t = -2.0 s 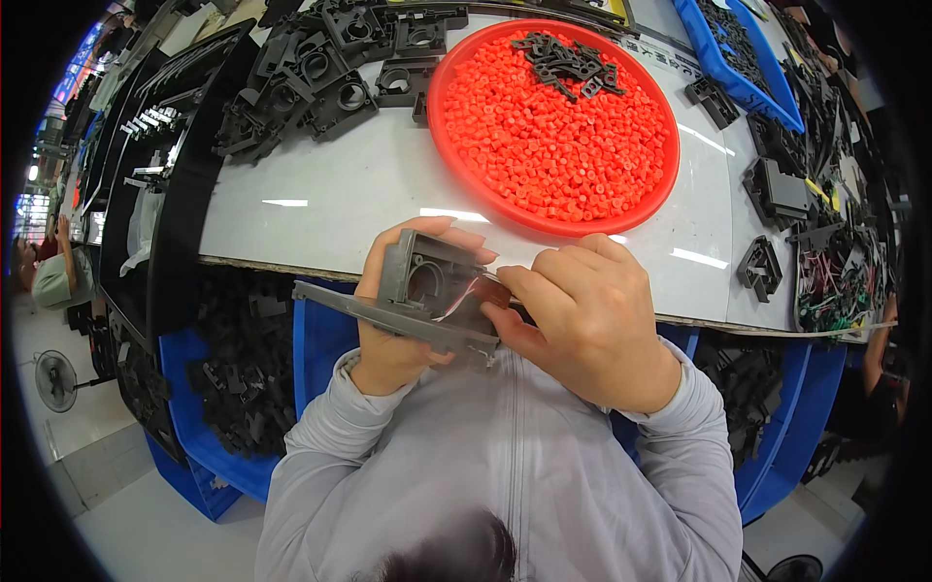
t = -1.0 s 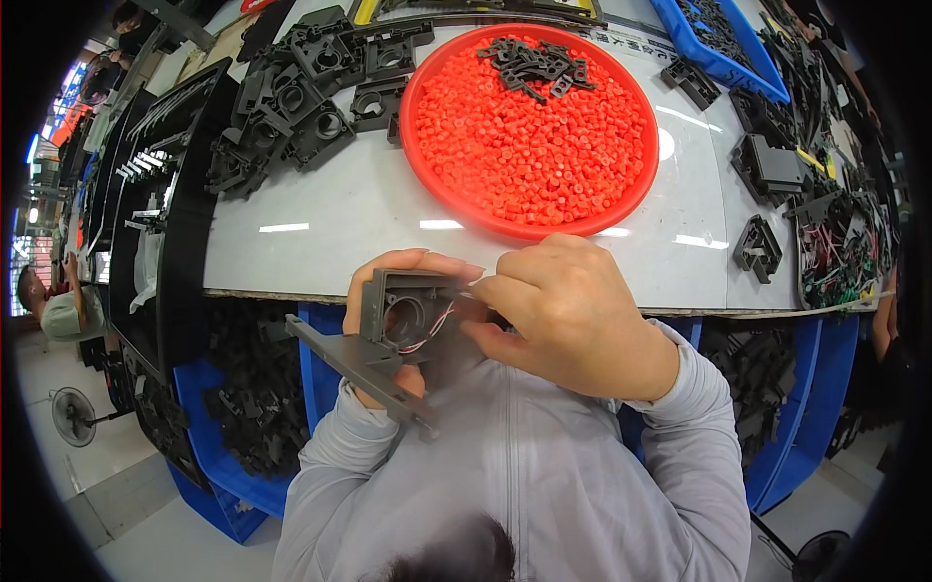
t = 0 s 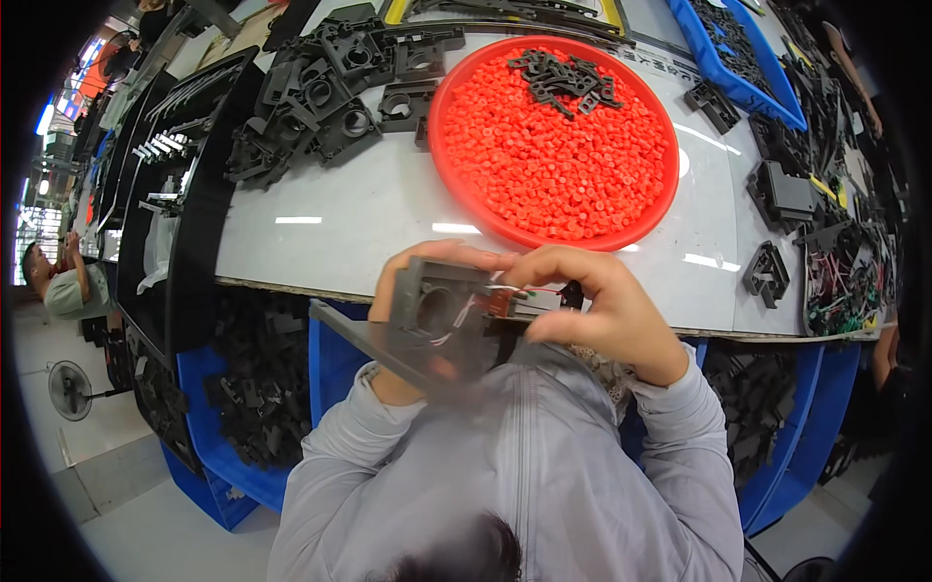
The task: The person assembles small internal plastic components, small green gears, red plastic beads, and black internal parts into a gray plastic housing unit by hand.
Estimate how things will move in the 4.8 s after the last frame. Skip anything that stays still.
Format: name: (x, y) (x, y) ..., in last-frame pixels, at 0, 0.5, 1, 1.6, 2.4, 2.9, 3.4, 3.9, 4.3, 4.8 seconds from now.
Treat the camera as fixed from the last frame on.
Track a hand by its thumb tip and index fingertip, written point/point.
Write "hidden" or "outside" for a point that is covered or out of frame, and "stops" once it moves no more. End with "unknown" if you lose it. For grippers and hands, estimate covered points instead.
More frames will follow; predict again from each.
gray housing with long arm and wired parts: (434, 317) (422, 306) (453, 281) (439, 272) (437, 260) (435, 261) (422, 261) (428, 277) (439, 285) (445, 293)
left hand: (450, 383)/(454, 240) (389, 399)/(449, 224) (441, 348)/(489, 228) (408, 311)/(480, 226) (462, 272)/(485, 226) (451, 263)/(457, 210) (416, 243)/(427, 191) (427, 260)/(435, 198) (446, 267)/(438, 201) (456, 271)/(438, 214)
right hand: (527, 321)/(519, 287) (564, 294)/(546, 261) (507, 365)/(513, 322) (471, 331)/(457, 263) (487, 292)/(483, 272) (490, 318)/(499, 307) (569, 288)/(553, 261) (567, 255)/(566, 253) (492, 317)/(502, 327) (492, 308)/(495, 321)

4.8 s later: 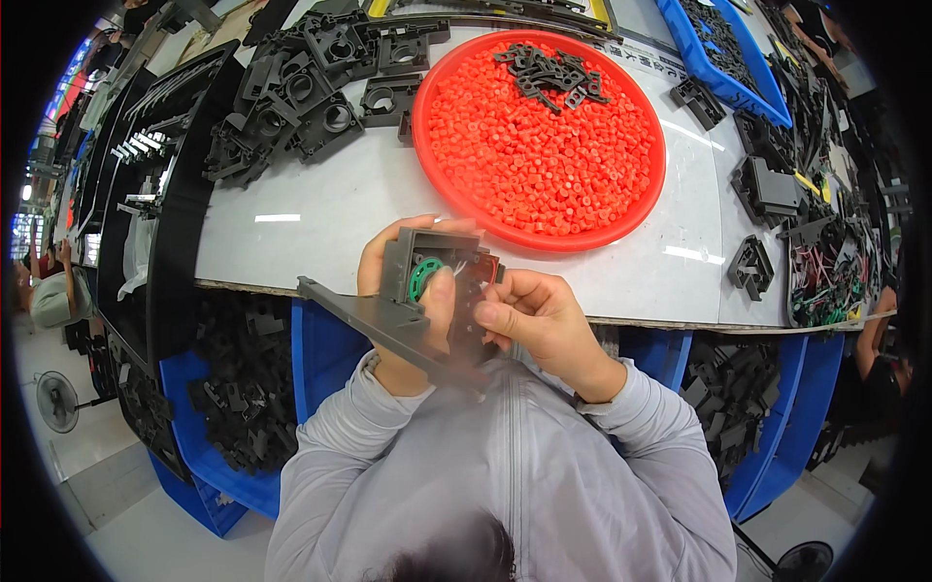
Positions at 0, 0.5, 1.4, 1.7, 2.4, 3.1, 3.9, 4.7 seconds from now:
gray housing with long arm and wired parts: (430, 294) (428, 287) (430, 270) (419, 264) (449, 267) (464, 263) (473, 261) (467, 271)
gray housing cover: (750, 268) (750, 268) (750, 268) (750, 268) (704, 252) (677, 226) (556, 270) (508, 283)
left hand: (440, 271)/(420, 213) (429, 262)/(426, 214) (439, 257)/(418, 209) (397, 234)/(407, 190) (432, 234)/(450, 199) (448, 236)/(468, 203) (383, 286)/(491, 194) (443, 323)/(487, 208)
right hand: (476, 307)/(480, 319) (470, 318)/(453, 276) (471, 315)/(474, 261) (553, 295)/(564, 239) (726, 241)/(709, 246) (686, 239)/(695, 203) (569, 311)/(568, 215) (518, 332)/(504, 218)

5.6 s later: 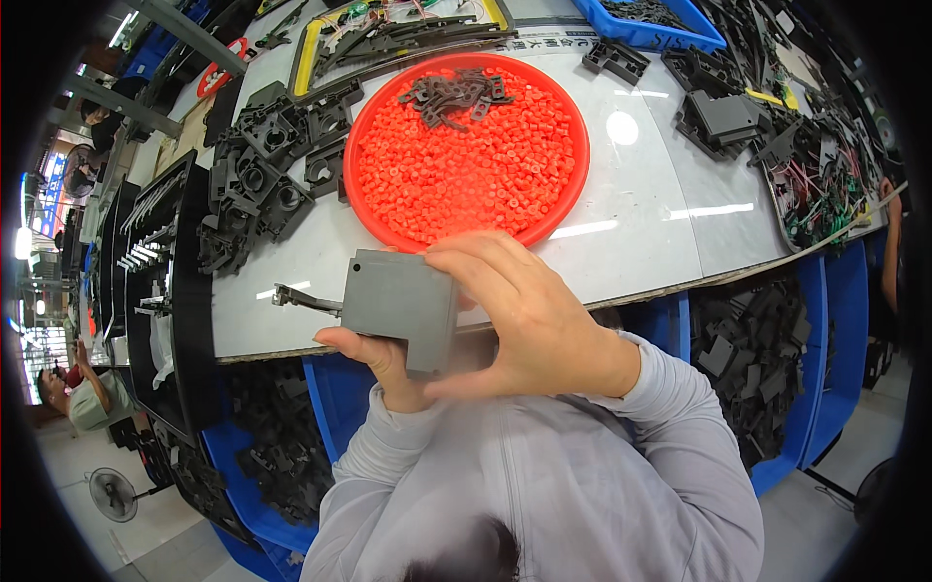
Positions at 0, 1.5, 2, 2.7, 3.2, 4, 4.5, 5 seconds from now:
gray housing with long arm and wired parts: (393, 306) (380, 306) (393, 321) (411, 325) (353, 297) stops
gray housing cover: (400, 303) (385, 302) (390, 313) (376, 332) (308, 323) (328, 310) (340, 309) (338, 308)
left hand: (309, 337)/(397, 254) (318, 301)/(382, 246) (338, 340)/(362, 247) (433, 353)/(407, 262) (300, 305)/(360, 246) (325, 310)/(365, 244) (328, 308)/(356, 248) (316, 307)/(359, 248)
right hand: (448, 375)/(441, 259) (427, 364)/(418, 258) (427, 321)/(415, 273) (464, 357)/(441, 265) (405, 374)/(393, 250) (403, 331)/(387, 255) (422, 306)/(401, 250) (424, 300)/(397, 255)

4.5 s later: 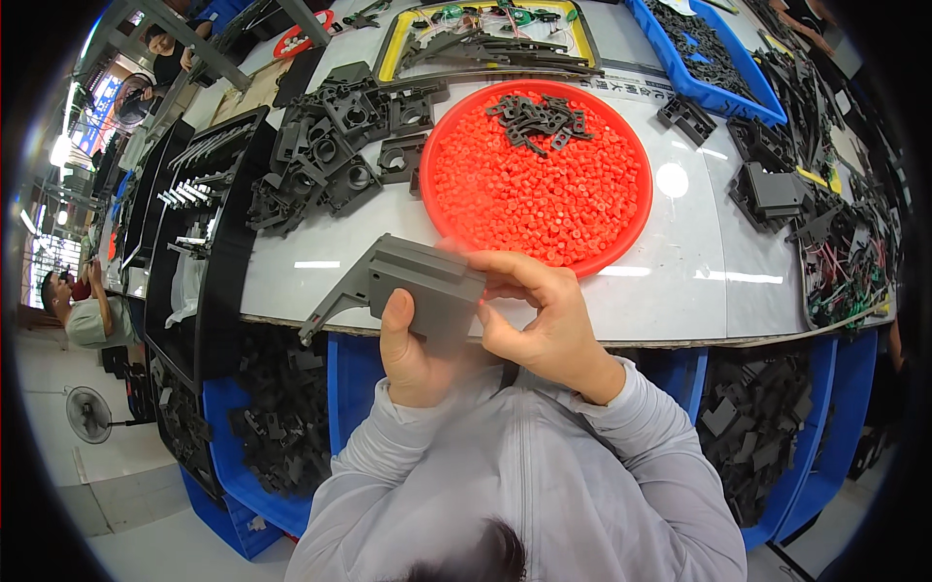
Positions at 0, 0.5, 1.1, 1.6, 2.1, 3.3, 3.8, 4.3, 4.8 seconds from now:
gray housing with long arm and wired parts: (422, 288) (420, 289) (421, 290) (419, 290) (420, 287) (415, 300) (387, 281) (145, 289) (211, 242)
gray housing cover: (428, 295) (426, 294) (426, 295) (425, 295) (426, 294) (421, 304) (385, 287) (144, 291) (211, 241)
left hand: (391, 293)/(426, 242) (377, 288)/(428, 243) (372, 286)/(429, 246) (372, 285)/(430, 242) (374, 292)/(434, 246) (379, 307)/(434, 251) (337, 279)/(371, 242) (143, 289)/(133, 281) (199, 246)/(194, 228)
right hand: (480, 311)/(471, 255) (483, 306)/(467, 259) (484, 307)/(468, 256) (470, 316)/(466, 251) (485, 315)/(473, 259) (456, 332)/(459, 261) (460, 329)/(452, 254) (544, 310)/(530, 279) (566, 305)/(555, 288)

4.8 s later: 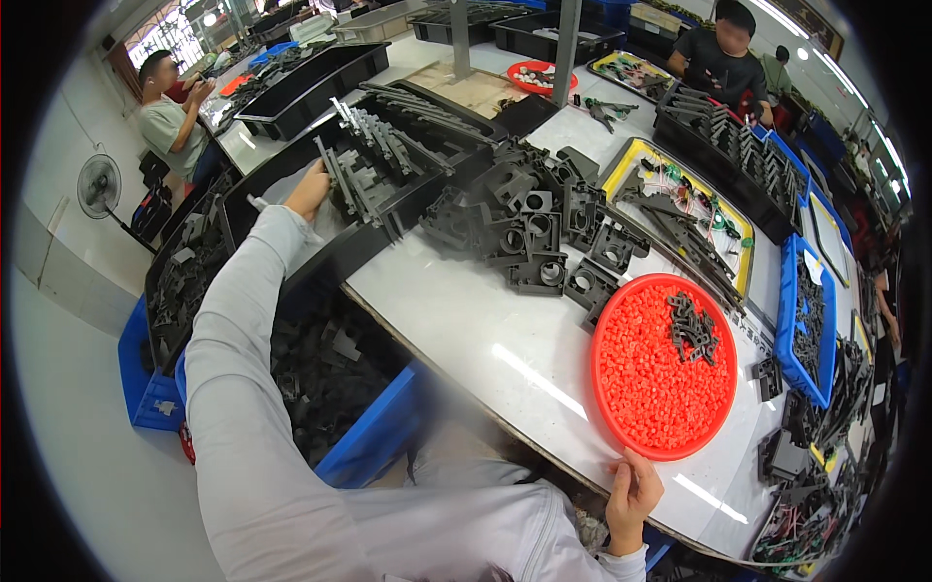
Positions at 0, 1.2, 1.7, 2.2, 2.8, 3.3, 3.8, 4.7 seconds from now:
gray housing with round hole: hidden (526, 285) (535, 391) (536, 383) (557, 373) (610, 404) (611, 428) (586, 409)
long gray plate with wires: hidden hidden (664, 221) (663, 215) (819, 150) (798, 432) (676, 452) (700, 402)
left hand: (333, 174)/(341, 154) (490, 294)/(524, 261) (483, 391)/(533, 351) (512, 418)/(536, 356) (536, 408)/(541, 327) (579, 401)/(629, 326) (588, 468)/(624, 349) (556, 383)/(590, 358)
right hand: (622, 465)/(626, 451) (713, 275)/(715, 256) (675, 212)/(664, 191) (634, 186)/(629, 176) (852, 170)/(832, 147) (856, 431)/(836, 422) (740, 455)/(714, 444) (752, 408)/(724, 428)

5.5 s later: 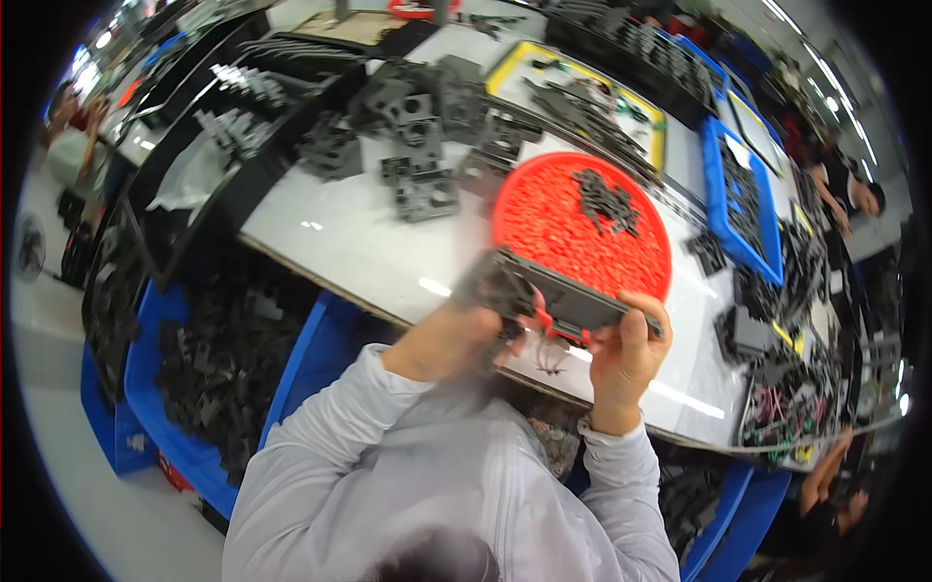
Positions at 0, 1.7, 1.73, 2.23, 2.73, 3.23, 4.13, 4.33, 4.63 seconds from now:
gray housing with round hole: (498, 294) (491, 305) (490, 303) (481, 345) (491, 327) (514, 318) stops
long gray plate with wires: (571, 301) (486, 298) (482, 296) (468, 336) (439, 317) (478, 322) (481, 311) stops
small dark gray slotted clip: hidden hidden hidden (582, 200) (576, 313) (570, 311) (569, 302) stops
left hand: (457, 304)/(517, 262) (534, 351)/(526, 285) (530, 347)/(524, 283) (505, 386)/(521, 331) (499, 349)/(524, 310) (533, 342)/(547, 299) (535, 328)/(543, 290) stops
right hand: (630, 307)/(615, 292) (626, 286)/(615, 270) (623, 261)/(619, 246) (589, 213)/(594, 204) (590, 307)/(583, 319) (592, 295)/(587, 298) (595, 279)/(588, 269) (599, 276)/(593, 269) (602, 279)/(598, 270)

